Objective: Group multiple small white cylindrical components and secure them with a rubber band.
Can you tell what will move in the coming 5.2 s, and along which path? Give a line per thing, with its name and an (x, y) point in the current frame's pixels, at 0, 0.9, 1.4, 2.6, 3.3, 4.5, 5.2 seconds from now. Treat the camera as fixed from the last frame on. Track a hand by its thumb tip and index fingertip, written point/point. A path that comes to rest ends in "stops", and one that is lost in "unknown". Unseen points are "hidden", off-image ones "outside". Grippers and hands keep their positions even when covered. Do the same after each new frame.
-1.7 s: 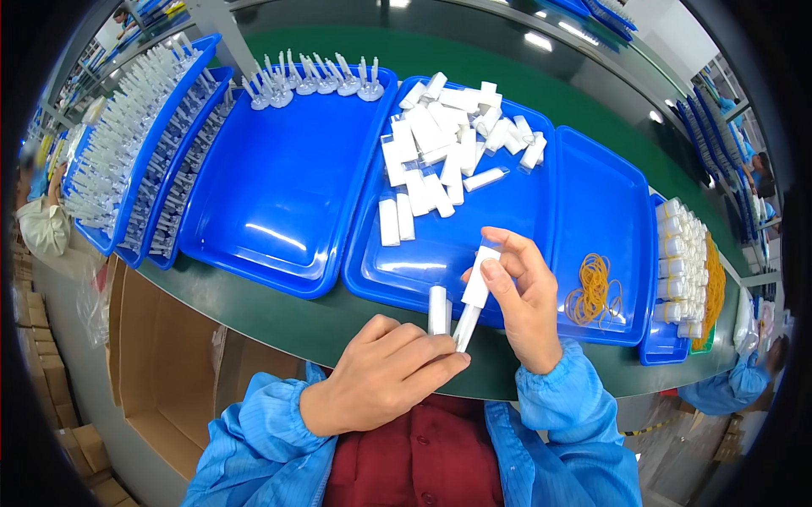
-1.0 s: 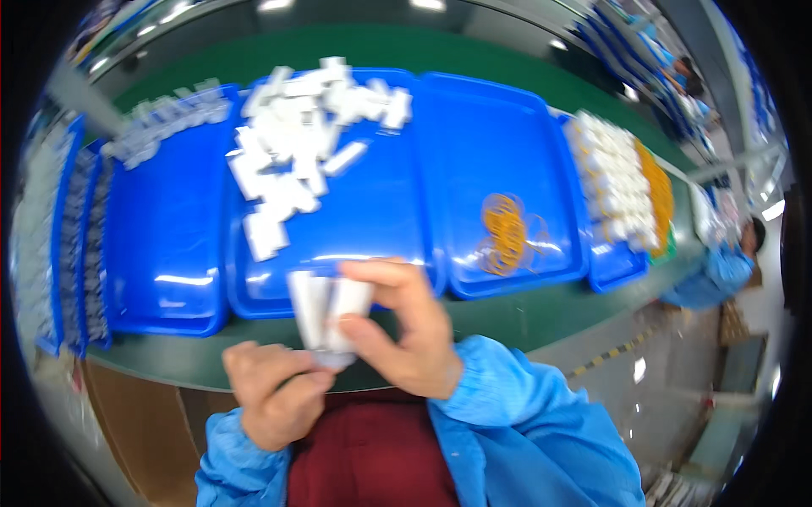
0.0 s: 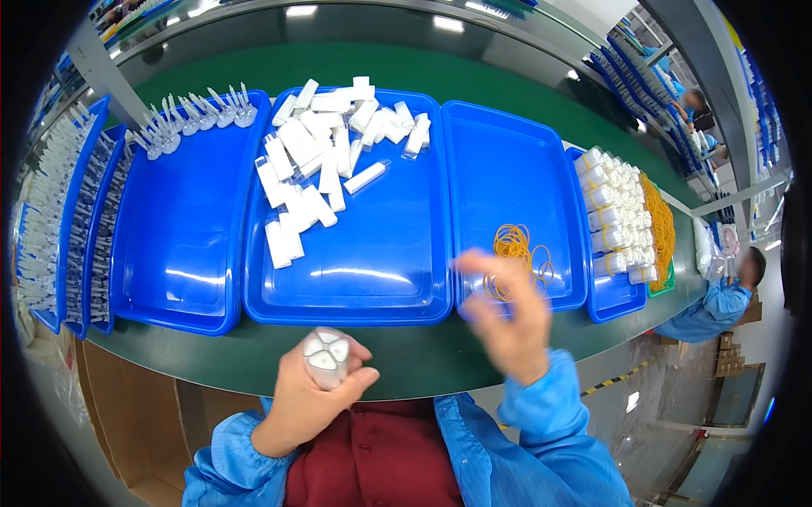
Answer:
bundle of white tubes on a clear pronged base: (326, 357) (339, 314) (333, 311) (396, 340) (317, 329) (656, 301) (629, 289)
yellow rubber band: hidden (404, 318) (411, 302) hidden (403, 334) hidden hidden
left hand: (376, 378)/(364, 355) (399, 324)/(378, 314) (397, 316)/(388, 315) (397, 346)/(389, 261) (370, 326)/(331, 251) (178, 266)/(183, 224) (187, 143)/(189, 128)
right hand: (459, 306)/(468, 259) (412, 348)/(412, 326) (428, 302)/(428, 280) (426, 403)/(402, 248) (450, 348)/(392, 256) (656, 299)/(672, 293) (629, 267)/(638, 250)

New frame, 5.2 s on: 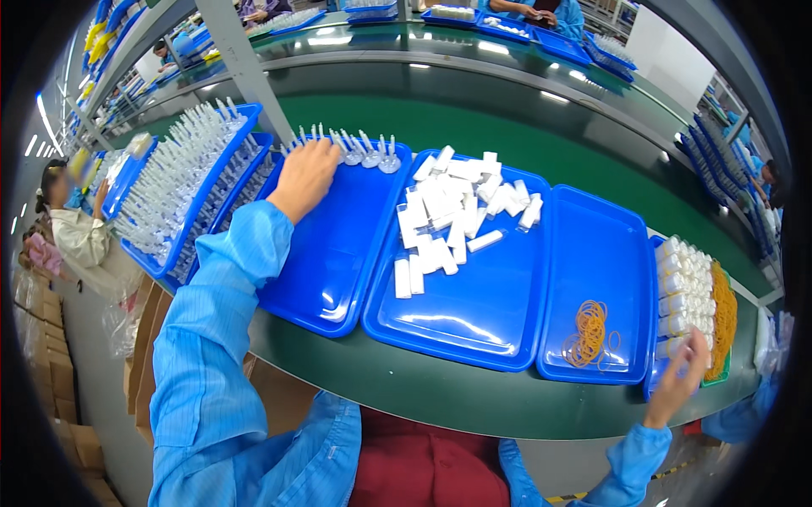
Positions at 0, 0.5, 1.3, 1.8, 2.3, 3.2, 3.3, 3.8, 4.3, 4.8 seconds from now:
bundle of white tubes on a clear pronged base: hidden (325, 246) (349, 297) (418, 370) (435, 367) (438, 367) (442, 367) (432, 366) (422, 323) (427, 344)
white plastic tube: (485, 240) (483, 245) (475, 286) (467, 320) (449, 368) hidden hidden hidden hidden hidden
white plastic tube: hidden hidden hidden hidden hidden (482, 309) (482, 317) (497, 336) (428, 317) hidden
white plastic tube: hidden hidden hidden hidden hidden hidden hidden hidden (479, 234) (492, 284)
left hand: (325, 170)/(329, 158) (321, 245)/(329, 234) (357, 320)/(348, 303) (412, 396)/(422, 379) (421, 397)/(421, 382) (428, 399)/(437, 380) (431, 400)/(442, 382) (420, 404)/(425, 387) (424, 367)/(421, 353) (426, 387)/(434, 370)
right hand: (681, 347)/(692, 331) (507, 255)/(499, 245) (497, 290)/(492, 268) (480, 301)/(469, 278) (456, 360)/(466, 319) (482, 296)/(485, 270) (480, 307)/(485, 276) (488, 346)/(512, 296) (477, 243)/(479, 227) (485, 282)/(498, 247)

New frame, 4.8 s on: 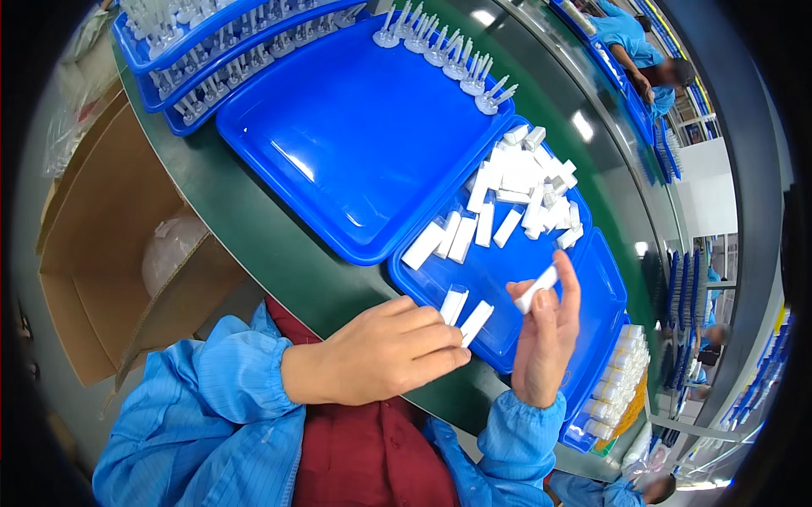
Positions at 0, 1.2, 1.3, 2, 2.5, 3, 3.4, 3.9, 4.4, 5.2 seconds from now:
bundle of white tubes on a clear pronged base: (462, 321) (375, 288) (383, 279) (464, 323) (476, 334) (459, 349) (524, 427) (524, 444) (432, 349) (496, 338)
yellow rubber band: hidden hidden hidden hidden hidden hidden hidden hidden (560, 380) (503, 358)
white plastic tube: hidden hidden hidden (510, 286) (491, 319) hidden hidden hidden hidden hidden
left hand: (439, 366)/(458, 352) (456, 310)/(448, 302) (459, 308)/(451, 299) (434, 369)/(470, 355) (435, 380)/(467, 372) (470, 396)/(471, 335) (492, 396)/(496, 384) (485, 412)/(489, 405) (461, 377)/(456, 344) (498, 369)/(480, 353)
right hand: (541, 288)/(554, 258) (515, 232)/(534, 207) (524, 249)/(540, 223) (530, 277)/(523, 248) (496, 316)/(507, 281) (464, 366)/(487, 325) (459, 386)/(504, 343) (451, 392)/(501, 349) (567, 379)/(572, 370) (506, 365)/(517, 363)

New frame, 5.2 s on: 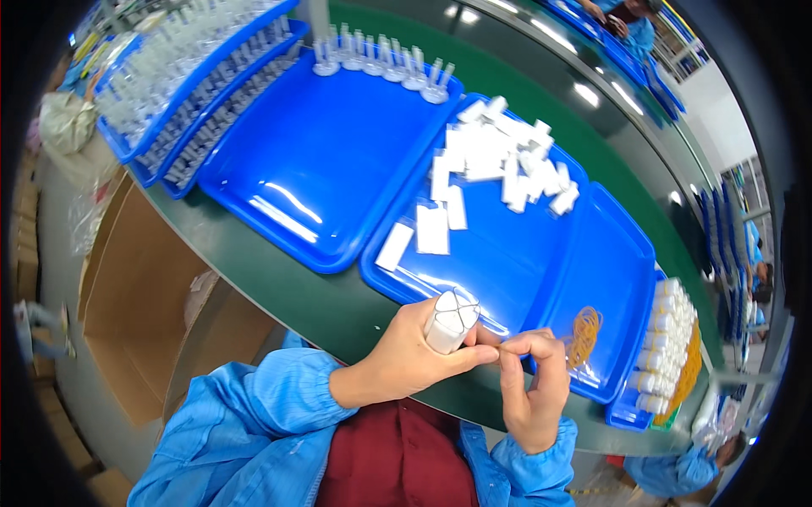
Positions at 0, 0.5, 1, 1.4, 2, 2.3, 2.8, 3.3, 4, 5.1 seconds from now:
bundle of white tubes on a clear pronged base: (450, 322) (459, 365) (440, 375) (445, 360) (580, 400) (655, 408) (657, 402) stops
bundle of white tubes on a clear pronged base: hidden hidden hidden hidden hidden hidden hidden hidden (373, 161) (426, 350)
white plastic tube: hidden hidden hidden hidden (465, 214) (465, 214) (465, 214) (480, 224) (520, 306) (455, 351)
left hand: (491, 358)/(469, 343) (464, 390)/(464, 374) (467, 363)/(463, 367) (474, 361)/(482, 248) (487, 410)/(553, 330) (484, 368)/(531, 307) (355, 236)/(370, 195) (329, 119)/(338, 106) (343, 184)/(359, 170) (395, 369)/(404, 366)
right hand: (504, 352)/(512, 349) (441, 386)/(476, 316) (452, 461)/(445, 403) (484, 378)/(512, 272) (558, 407)/(591, 389) (642, 409)/(659, 409) (663, 395)/(674, 384) (481, 241)/(486, 221) (515, 306)/(535, 265) (445, 357)/(469, 308)

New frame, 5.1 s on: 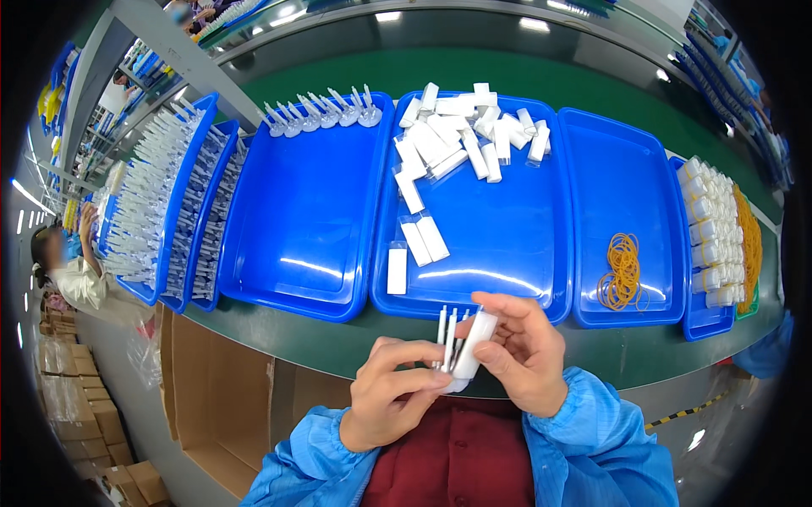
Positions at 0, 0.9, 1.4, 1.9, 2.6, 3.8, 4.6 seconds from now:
bundle of white tubes on a clear pronged base: (457, 350) (456, 340) (463, 347) (445, 349) (382, 303) (450, 352) (341, 300)
white plastic tube: (433, 238) (486, 272) (487, 296) (468, 312) (387, 291) hidden hidden
white plastic tube: (416, 243) (416, 243) (416, 243) (416, 243) (413, 251) (456, 309) (346, 289)
left hand: (438, 377)/(437, 373) (448, 379)/(461, 369) (448, 386)/(464, 375) (435, 393)/(437, 385) (388, 342)/(381, 335) (441, 398)/(467, 387) (354, 339)/(342, 333)
right hand: (472, 351)/(475, 297) (489, 245)/(480, 231) (487, 272)/(488, 247) (454, 314)/(462, 275) (420, 260)/(414, 232) (441, 328)/(452, 286) (418, 288)/(414, 279)

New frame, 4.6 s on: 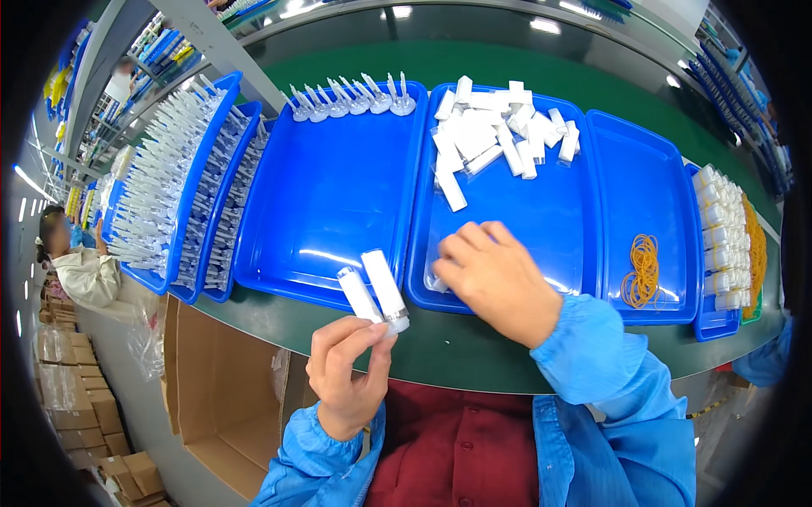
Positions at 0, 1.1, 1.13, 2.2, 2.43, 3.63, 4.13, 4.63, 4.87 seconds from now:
bundle of white tubes on a clear pronged base: (376, 294) (499, 353) (499, 353) (484, 353) (512, 347) (488, 336) (547, 295) (559, 339) (447, 286)
yellow rubber band: hidden hidden hidden hidden hidden (692, 276) (585, 303) (546, 336) (525, 369)
white plastic tube: (438, 279) (545, 319) (546, 319) hidden hidden hidden hidden hidden hidden
left hand: (387, 335)/(379, 329) (476, 392)/(497, 387) (477, 393)/(497, 388) (501, 390)/(509, 331) (531, 373)/(532, 328) (531, 354)/(515, 346) (575, 313)/(564, 295) (570, 366)/(570, 337) (493, 293)/(490, 295)
right hand: (452, 283)/(448, 273) (518, 300)/(538, 315) (518, 301)/(538, 316) (480, 391)/(486, 349) (498, 392)/(524, 310) (692, 276)/(695, 279) (607, 299)/(614, 276) (536, 381)/(538, 288) (597, 414)/(584, 370)

